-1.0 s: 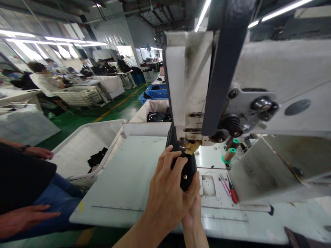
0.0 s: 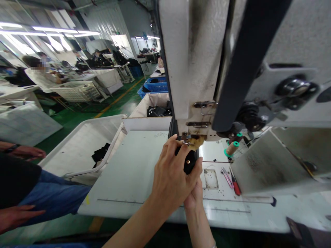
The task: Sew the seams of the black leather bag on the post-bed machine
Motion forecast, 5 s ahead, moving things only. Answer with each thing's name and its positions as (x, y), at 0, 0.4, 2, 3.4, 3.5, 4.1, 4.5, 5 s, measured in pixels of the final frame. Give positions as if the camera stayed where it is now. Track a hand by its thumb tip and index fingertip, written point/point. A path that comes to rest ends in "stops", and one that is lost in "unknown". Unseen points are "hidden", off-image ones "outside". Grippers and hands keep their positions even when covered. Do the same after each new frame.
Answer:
black leather bag: (187, 157) (189, 156) (179, 140) (179, 143) (179, 143) (178, 140) (176, 140) (178, 153)
left hand: (197, 159)/(193, 148) (197, 155)/(193, 143) (190, 182)/(194, 168) (172, 168)/(191, 155) (173, 167)/(192, 155) (176, 164)/(191, 152) (180, 164)/(192, 152) (168, 155)/(177, 145)
right hand: (197, 163)/(186, 155) (198, 160)/(185, 153) (200, 144)/(196, 143) (198, 145)/(201, 141) (198, 145)/(201, 142) (196, 144)/(198, 141) (194, 143)/(196, 142) (182, 150)/(194, 144)

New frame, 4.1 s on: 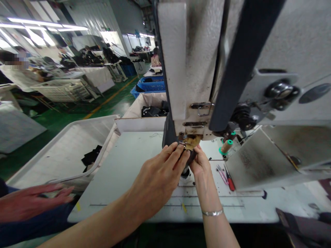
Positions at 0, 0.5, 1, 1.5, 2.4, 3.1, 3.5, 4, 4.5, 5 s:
black leather bag: (174, 141) (172, 140) (174, 154) (173, 148) (162, 152) (150, 160) (145, 163) (148, 164) (145, 165) (145, 164)
left hand: (172, 165)/(188, 152) (177, 165)/(189, 152) (165, 156)/(173, 145) (166, 145)/(176, 141) unknown
right hand: (192, 144)/(194, 141) (190, 143)/(192, 142) (179, 150)/(191, 144) (181, 150)/(194, 147) (181, 155)/(192, 147) (188, 160)/(193, 149) (192, 162)/(194, 155) (190, 163)/(193, 156) (190, 170)/(190, 156) (190, 167)/(193, 153)

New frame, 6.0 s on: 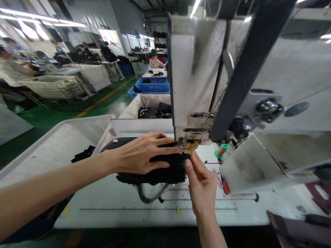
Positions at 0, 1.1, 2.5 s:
black leather bag: (147, 160) (150, 158) (139, 178)
right hand: (187, 163)/(192, 152) (183, 158)/(192, 148) (195, 171)/(199, 162)

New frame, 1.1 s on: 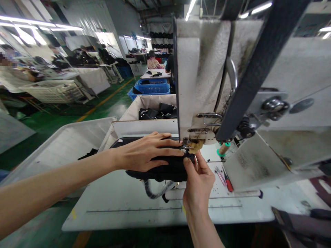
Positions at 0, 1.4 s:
black leather bag: (154, 158) (145, 178)
left hand: (166, 161)/(183, 155) (171, 168)/(188, 155)
right hand: (186, 157)/(195, 147) (199, 170)/(202, 160)

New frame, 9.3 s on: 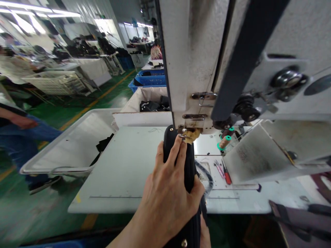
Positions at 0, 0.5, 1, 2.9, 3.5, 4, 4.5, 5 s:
black leather bag: (184, 189) (184, 182) (183, 175) (178, 162) (173, 179) (168, 195) (173, 198) (173, 199)
pink thread snips: (219, 169) (219, 169) (219, 169) (219, 169) (219, 169) (219, 169) (219, 165) (216, 161)
left hand: (191, 175)/(185, 143) (194, 174)/(185, 143) (193, 166)/(186, 144) (173, 129)/(173, 121) unknown

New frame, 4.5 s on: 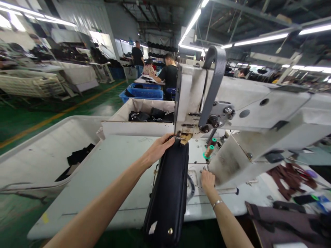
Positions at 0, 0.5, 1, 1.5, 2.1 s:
black leather bag: (169, 192) (169, 191) (171, 189) (174, 182) (167, 163)
pink thread snips: (205, 170) (202, 162) (193, 151) (186, 156) (193, 157)
left hand: (177, 138)/(179, 135) (162, 150)/(164, 141) (166, 187)/(172, 165) (181, 183)/(185, 168) (182, 183)/(194, 166)
right hand: (200, 175)/(203, 175) (204, 162)/(203, 160) (195, 159)/(190, 148) (192, 163)/(188, 150) (175, 145)/(186, 126)

